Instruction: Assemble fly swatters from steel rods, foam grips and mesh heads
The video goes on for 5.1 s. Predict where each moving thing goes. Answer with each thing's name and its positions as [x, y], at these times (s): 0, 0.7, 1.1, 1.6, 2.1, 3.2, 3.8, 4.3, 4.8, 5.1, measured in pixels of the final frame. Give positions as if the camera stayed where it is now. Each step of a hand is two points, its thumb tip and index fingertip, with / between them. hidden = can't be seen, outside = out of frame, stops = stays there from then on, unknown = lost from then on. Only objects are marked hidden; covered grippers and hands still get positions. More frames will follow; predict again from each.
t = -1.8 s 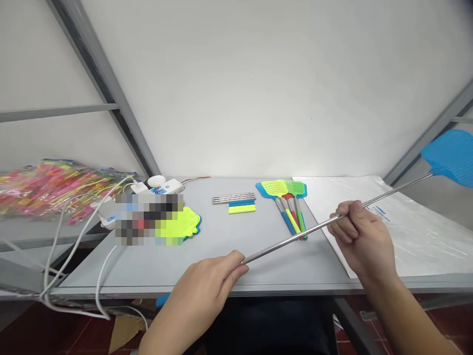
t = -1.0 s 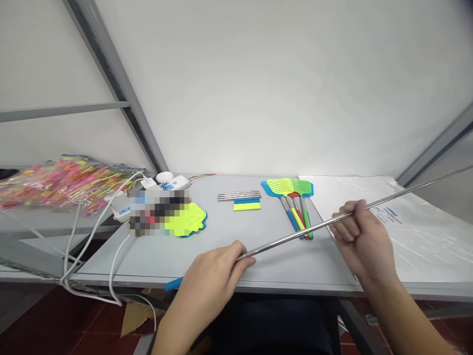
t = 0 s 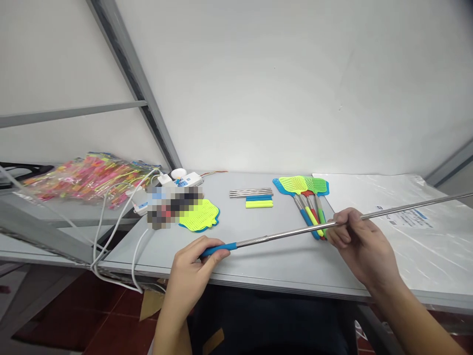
blue telescopic fly swatter: [355, 219] [349, 221] [345, 220] [343, 220] [312, 231] [297, 209] [321, 184] [308, 192] [307, 194] [300, 190]
left hand: [225, 248]/[224, 249] [234, 249]/[235, 249] [235, 248]/[235, 247] [246, 251]/[246, 252] [251, 249]/[250, 250] [259, 235]/[262, 234] [307, 230]/[312, 233] [276, 208]/[277, 217] [261, 215]/[263, 222] [261, 222]/[260, 229]
right hand: [351, 211]/[341, 222] [344, 214]/[329, 220] [342, 212]/[334, 225] [351, 212]/[334, 213] [313, 223]/[299, 230] [324, 209]/[330, 225] [326, 200]/[323, 205] [316, 205]/[316, 205] [314, 205]/[316, 209] [270, 193]/[269, 195]

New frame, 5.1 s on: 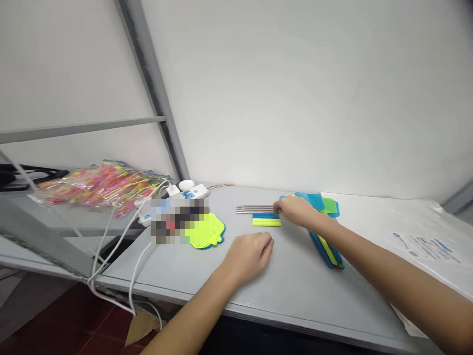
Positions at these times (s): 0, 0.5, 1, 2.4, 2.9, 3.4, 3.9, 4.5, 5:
telescopic steel rod: [257, 206] [256, 207] [258, 208] [283, 208] [273, 259] [225, 254] [195, 251] [152, 242] [248, 251]
yellow foam grip: [267, 224] [266, 226] [267, 229] [270, 239] [265, 272] [232, 288] [197, 306] [165, 283] [232, 299]
yellow mesh swatter head: [205, 230] [205, 230] [205, 230] [205, 230] [205, 230] [205, 230] [205, 230] [197, 234] [290, 202]
left hand: [271, 243]/[269, 250] [266, 242]/[265, 232] [258, 238]/[257, 233] [272, 241]/[273, 245] [271, 272]/[274, 288] [254, 280]/[259, 299] [207, 262]/[217, 274] [161, 250]/[177, 257] [245, 259]/[252, 268]
right hand: [279, 211]/[278, 213] [250, 209]/[249, 205] [253, 208]/[252, 204] [278, 223]/[278, 222] [294, 199]/[299, 235] [272, 211]/[273, 255] [210, 212]/[198, 230] [202, 247]/[198, 240] [303, 218]/[299, 219]

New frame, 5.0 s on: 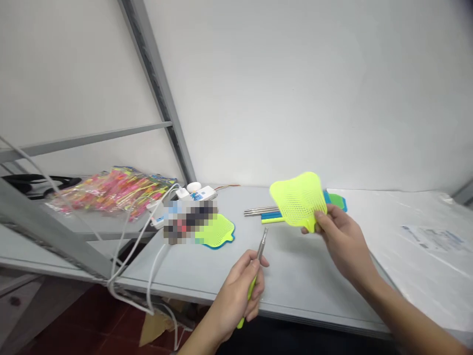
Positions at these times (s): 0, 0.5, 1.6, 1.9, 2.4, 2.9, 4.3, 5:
telescopic steel rod: [262, 248] [314, 250] [303, 254] [302, 254] [304, 255] [306, 257] [324, 257] [321, 255]
yellow foam grip: [248, 294] hidden hidden hidden hidden [277, 264] hidden hidden
yellow mesh swatter head: [299, 199] [385, 233] [363, 243] [364, 243] [367, 245] [365, 243] [377, 221] [347, 208]
left hand: [258, 255]/[264, 264] [309, 259]/[314, 265] [286, 262]/[297, 249] [285, 261]/[296, 248] [285, 261]/[297, 249] [288, 265]/[297, 251] [319, 262]/[318, 283] [315, 258]/[324, 280]
right hand: [313, 214]/[309, 215] [366, 235]/[371, 260] [347, 253]/[332, 251] [346, 253]/[333, 250] [347, 254]/[336, 256] [346, 251]/[358, 279] [354, 235]/[359, 252] [327, 221]/[327, 236]

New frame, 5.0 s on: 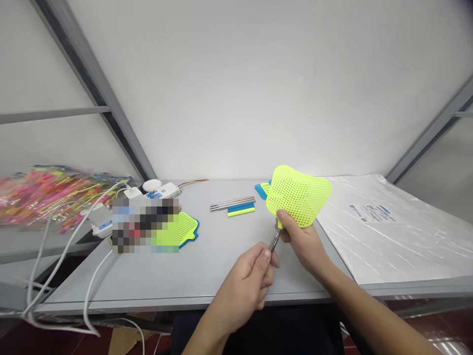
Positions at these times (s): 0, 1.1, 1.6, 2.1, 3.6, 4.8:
telescopic steel rod: [274, 244] [303, 228] [288, 244] [299, 241] [352, 219] [336, 229]
yellow foam grip: hidden hidden [175, 330] [176, 301] [178, 279] [213, 238]
yellow mesh swatter head: [298, 195] [377, 158] [394, 168] [446, 172] hidden hidden
left hand: [268, 248]/[276, 268] [267, 268]/[262, 289] [260, 267]/[259, 283] [252, 268]/[251, 272] [249, 257]/[245, 260] [189, 242]/[204, 234]
right hand: [279, 210]/[281, 225] [319, 201]/[311, 219] [303, 224]/[290, 238] [357, 206]/[343, 217] [348, 208]/[339, 217] [302, 227]/[295, 227]

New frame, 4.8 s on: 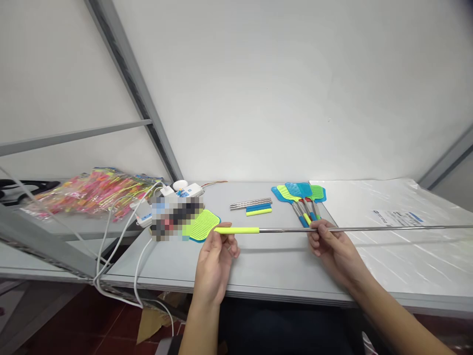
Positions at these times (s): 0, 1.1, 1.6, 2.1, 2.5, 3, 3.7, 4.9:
telescopic steel rod: [355, 229] [357, 207] [344, 218] [320, 227] [296, 233] [289, 237] [241, 231] [281, 227]
yellow foam grip: [237, 231] [254, 245] [254, 250] [193, 249] [175, 252] [219, 250] [178, 251] [216, 250]
yellow mesh swatter head: hidden hidden hidden [455, 192] [440, 208] [381, 221] [322, 207] [366, 199]
left hand: [218, 232]/[229, 227] [240, 235]/[241, 251] [241, 240]/[248, 253] [181, 233]/[186, 243] [152, 241]/[162, 247] [202, 235]/[210, 246] [160, 239]/[168, 248] [211, 239]/[211, 250]
right hand: [320, 226]/[313, 227] [347, 200]/[334, 217] [308, 212]/[284, 218] [407, 193]/[405, 194] [397, 201]/[396, 195] [332, 209]/[301, 206] [344, 218]/[322, 212] [341, 206]/[331, 209]

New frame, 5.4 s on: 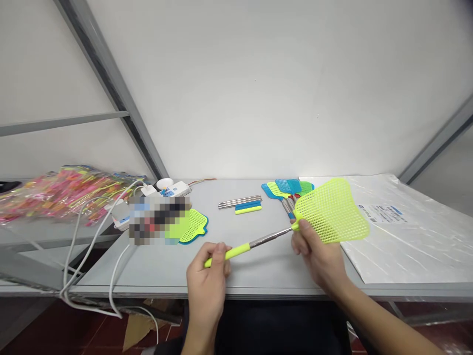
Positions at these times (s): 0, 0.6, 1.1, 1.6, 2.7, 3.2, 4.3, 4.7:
telescopic steel rod: [270, 238] [293, 218] [315, 192] [304, 201] [302, 199] [302, 199] hidden hidden
yellow foam grip: [229, 254] [269, 246] hidden hidden hidden hidden hidden hidden
yellow mesh swatter head: [330, 211] [323, 185] [302, 163] [296, 185] stops
yellow foam grip: [248, 210] [248, 210] [248, 210] [248, 210] [248, 210] [248, 210] [245, 214] [253, 224]
left hand: [217, 243]/[221, 253] [268, 250]/[275, 257] [278, 235]/[280, 239] [250, 227]/[251, 234] [251, 227]/[252, 235] [251, 227]/[251, 235] [246, 230]/[244, 220] [246, 229]/[242, 224]
right hand: [304, 218]/[303, 226] [285, 221]/[272, 225] [313, 198]/[316, 192] [306, 199]/[305, 197] [303, 204]/[302, 199] [306, 201]/[307, 198] [235, 202]/[235, 200] [236, 202]/[235, 205]

